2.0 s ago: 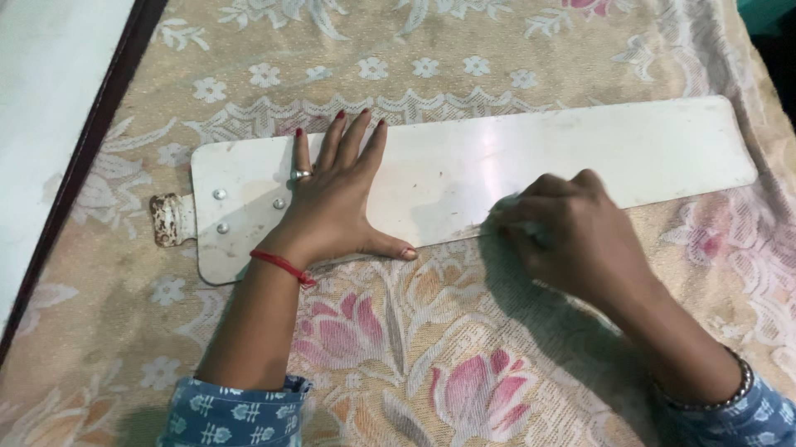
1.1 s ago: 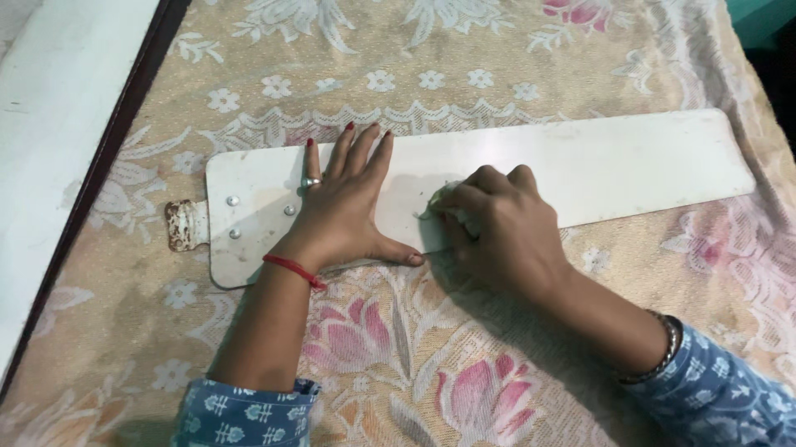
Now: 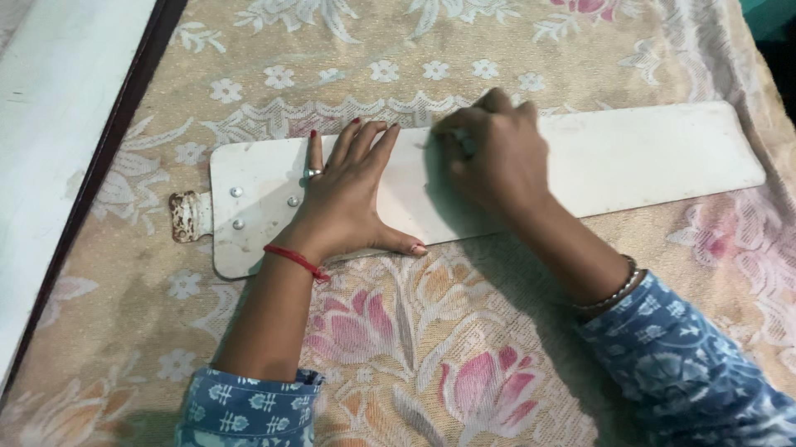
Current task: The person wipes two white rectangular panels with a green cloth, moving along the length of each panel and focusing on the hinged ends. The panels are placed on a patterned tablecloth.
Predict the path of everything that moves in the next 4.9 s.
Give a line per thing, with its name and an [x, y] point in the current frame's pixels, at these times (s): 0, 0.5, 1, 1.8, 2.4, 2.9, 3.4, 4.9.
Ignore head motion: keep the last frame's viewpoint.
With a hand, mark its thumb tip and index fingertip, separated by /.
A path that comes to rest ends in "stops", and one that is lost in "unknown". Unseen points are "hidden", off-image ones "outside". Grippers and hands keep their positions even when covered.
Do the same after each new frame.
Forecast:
green and grey cloth: [458, 140] [473, 154] [521, 141] [606, 119] [563, 137] [551, 151] [565, 173] [582, 223]
left hand: [418, 264]/[390, 125] [464, 245]/[437, 109] [523, 233]/[484, 110] [530, 233]/[486, 110] [529, 235]/[483, 114] [514, 250]/[480, 117] [512, 254]/[478, 120] [513, 264]/[480, 119]
right hand: [454, 143]/[445, 124] [460, 159]/[460, 136] [505, 146]/[507, 126] [596, 111]/[597, 100] [548, 136]/[549, 120] [536, 150]/[537, 135] [554, 165]/[545, 153] [563, 218]/[551, 210]

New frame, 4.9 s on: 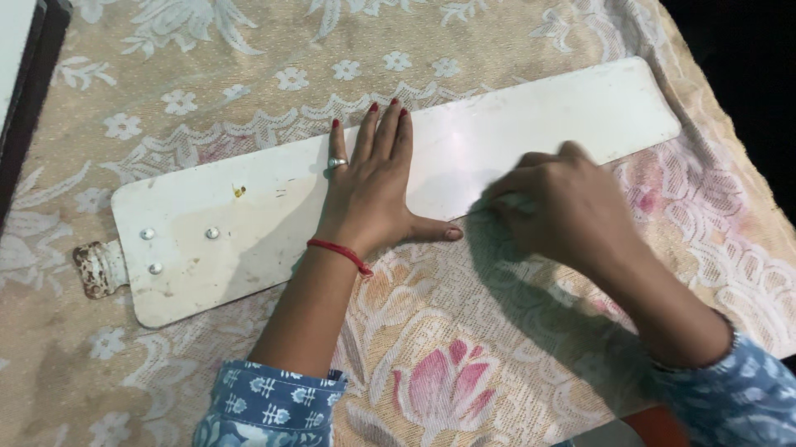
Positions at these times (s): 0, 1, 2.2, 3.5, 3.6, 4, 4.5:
green and grey cloth: [516, 202] [572, 177] [611, 159] [538, 130] [526, 139] [524, 122] [521, 102]
left hand: [458, 254]/[401, 113] [457, 250]/[402, 111] [510, 228]/[464, 97] [509, 224]/[463, 98] [509, 223]/[464, 99] [509, 224]/[463, 99] [513, 224]/[461, 91]
right hand: [498, 199]/[485, 194] [566, 179]/[560, 169] [606, 169]/[616, 148] [529, 132]/[530, 119] [529, 158]/[519, 132] [514, 129]/[504, 107] [505, 102]/[499, 83]

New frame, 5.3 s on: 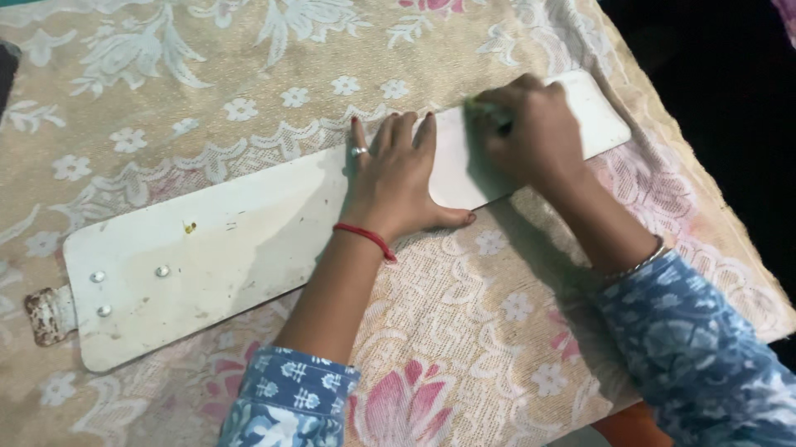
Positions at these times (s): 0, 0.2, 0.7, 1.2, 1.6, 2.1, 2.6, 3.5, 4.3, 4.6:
white fan blade with rusty bracket: [357, 204] [346, 205] [277, 242] stops
green and grey cloth: [491, 115] [524, 115] [467, 129] [455, 115] [446, 134] [480, 116] [507, 107] [485, 122] [510, 93] [518, 137]
left hand: [470, 228]/[425, 117] [461, 230]/[419, 113] [393, 253]/[350, 139] [430, 228]/[362, 127] [430, 231]/[366, 125] stops
right hand: [483, 117]/[478, 97] [510, 120]/[513, 100] [454, 138]/[453, 113] [442, 110]/[430, 97] [442, 139]/[427, 123] [483, 119]/[461, 104] [514, 114]/[490, 96] [490, 124]/[469, 109] [514, 96]/[496, 76] [515, 141]/[497, 130]

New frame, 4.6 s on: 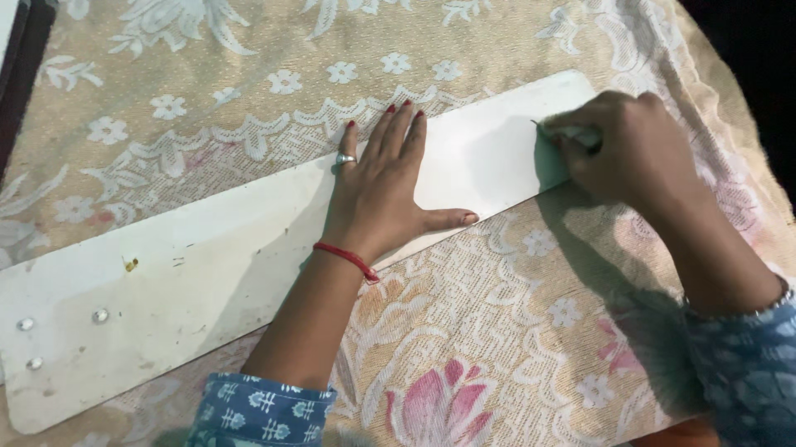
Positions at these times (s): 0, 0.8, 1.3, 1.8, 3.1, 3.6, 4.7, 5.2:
green and grey cloth: [573, 134] [595, 78] [599, 85] [626, 124] [582, 179] [623, 159] [588, 90] [589, 90]
right hand: [569, 138]/[551, 125] [603, 77]/[591, 61] [600, 82]/[595, 70] [639, 128]/[629, 110] [580, 176]/[562, 174] [623, 161]/[608, 154] [576, 92]/[573, 73] [581, 94]/[571, 75]

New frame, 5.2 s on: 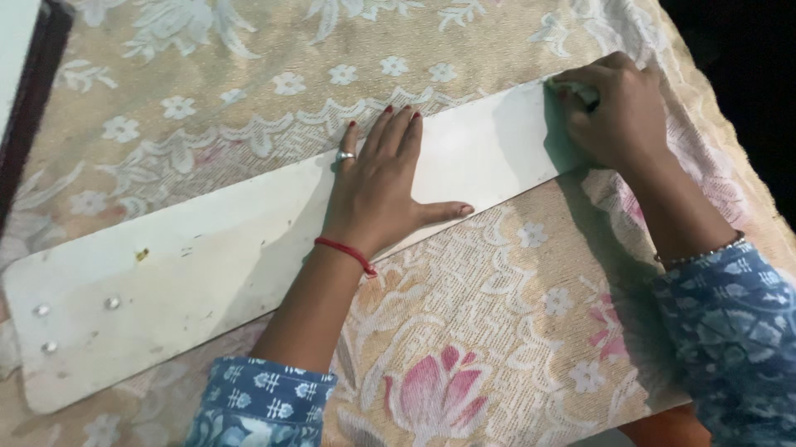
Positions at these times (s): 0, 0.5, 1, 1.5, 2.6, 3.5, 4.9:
white fan blade with rusty bracket: [321, 222] [321, 222] [321, 222] [321, 222] [321, 222] [326, 228] [350, 8]
green and grey cloth: [577, 92] [350, 176] [417, 118] [457, 138] [495, 87] [560, 230] [536, 196]
left hand: [473, 219]/[415, 116] [380, 273]/[310, 148] [385, 274]/[310, 150] [385, 269]/[306, 147] [384, 270]/[312, 150] [370, 269]/[329, 161] [191, 41]/outside
right hand: [570, 96]/[559, 77] [360, 191]/[346, 146] [402, 142]/[400, 117] [459, 148]/[434, 133] [474, 111]/[473, 84] [556, 262]/[531, 226] outside

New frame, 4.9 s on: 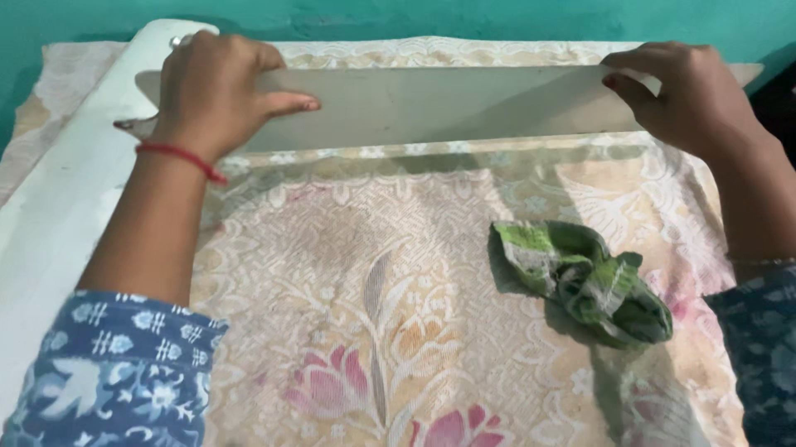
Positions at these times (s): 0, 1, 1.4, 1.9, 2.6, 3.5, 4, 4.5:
white fan blade with rusty bracket: [442, 104] [428, 102] [413, 107] [444, 124] stops
green and grey cloth: [585, 281] [585, 281] [585, 281] [585, 281] [585, 281] [585, 281] [589, 295] [573, 226]
white fan blade with rusty bracket: [68, 223] [68, 223] [68, 223] [68, 223] outside [238, 206] [395, 218] [483, 238]
left hand: [316, 111]/[278, 71] [336, 103]/[326, 62] [318, 140]/[298, 103] [178, 199]/[88, 165] [131, 259]/[22, 201] [277, 249]/[226, 156] [379, 280]/[370, 184] [464, 294]/[460, 181]
right hand: [609, 83]/[612, 69] [537, 145]/[538, 50] [532, 143]/[535, 102] [395, 207]/[372, 158] [170, 281]/[155, 231] [436, 248]/[451, 171] [596, 300]/[569, 257] [575, 205]/[579, 129]

